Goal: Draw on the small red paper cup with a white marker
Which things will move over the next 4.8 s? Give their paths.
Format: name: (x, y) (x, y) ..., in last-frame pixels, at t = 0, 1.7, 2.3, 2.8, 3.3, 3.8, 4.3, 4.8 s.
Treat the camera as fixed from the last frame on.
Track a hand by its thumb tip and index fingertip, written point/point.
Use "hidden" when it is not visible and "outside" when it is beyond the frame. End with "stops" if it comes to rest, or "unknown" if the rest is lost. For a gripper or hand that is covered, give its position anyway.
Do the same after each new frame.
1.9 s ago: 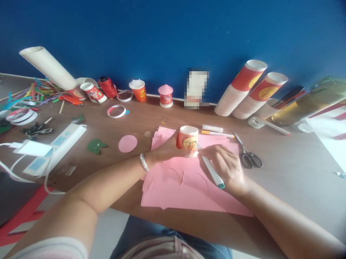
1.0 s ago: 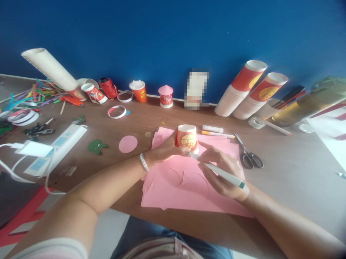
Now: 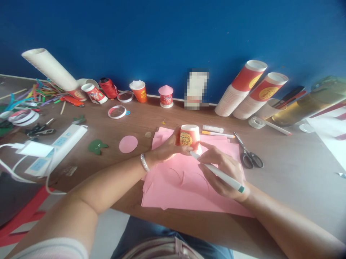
white marker-like tool with green end: (222, 175) (223, 163) (219, 165) stops
right hand: (203, 164)/(199, 164) (208, 152)/(206, 151) (206, 152)/(206, 153) (205, 153)/(204, 155) (205, 152)/(203, 153) (205, 152)/(205, 154) (206, 152)/(204, 154) (205, 154)/(201, 153)

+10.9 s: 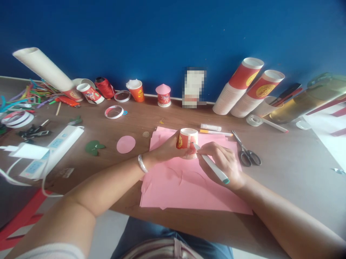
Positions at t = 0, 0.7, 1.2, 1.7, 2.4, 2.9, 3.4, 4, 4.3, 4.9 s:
white marker-like tool with green end: (213, 166) (213, 173) (210, 173) (209, 173) (209, 171) (210, 172) (211, 175) (209, 172) stops
right hand: (203, 154)/(198, 155) (199, 158)/(195, 159) (198, 158)/(195, 159) (200, 159)/(196, 160) (200, 158)/(194, 158) (203, 156)/(198, 160) stops

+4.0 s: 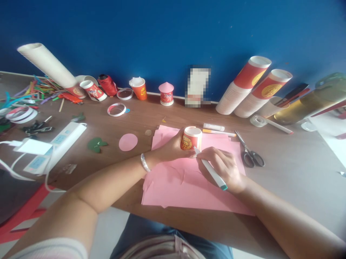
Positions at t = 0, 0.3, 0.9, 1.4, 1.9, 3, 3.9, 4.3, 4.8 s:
white marker-like tool with green end: (212, 172) (210, 172) (212, 172) (213, 172) (215, 174) (219, 170) (217, 167) (215, 169) (214, 169)
left hand: (199, 153)/(196, 133) (199, 155)/(197, 136) (199, 155)/(197, 141) (198, 153)/(195, 137) (197, 154)/(195, 135) (199, 152)/(198, 138) (199, 151)/(196, 126) stops

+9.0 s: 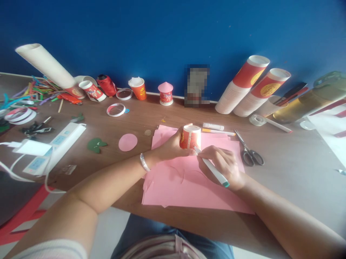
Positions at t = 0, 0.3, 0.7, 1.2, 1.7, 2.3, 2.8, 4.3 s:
white marker-like tool with green end: (214, 170) (214, 171) (214, 169) (213, 169) (215, 170) (211, 169) (210, 168) (212, 159)
right hand: (203, 156)/(200, 159) (203, 156)/(200, 160) (204, 155)/(201, 158) (203, 155)/(200, 158) (204, 155)/(200, 159) (201, 155)/(197, 157) (200, 157)/(197, 159) (208, 151)/(198, 146)

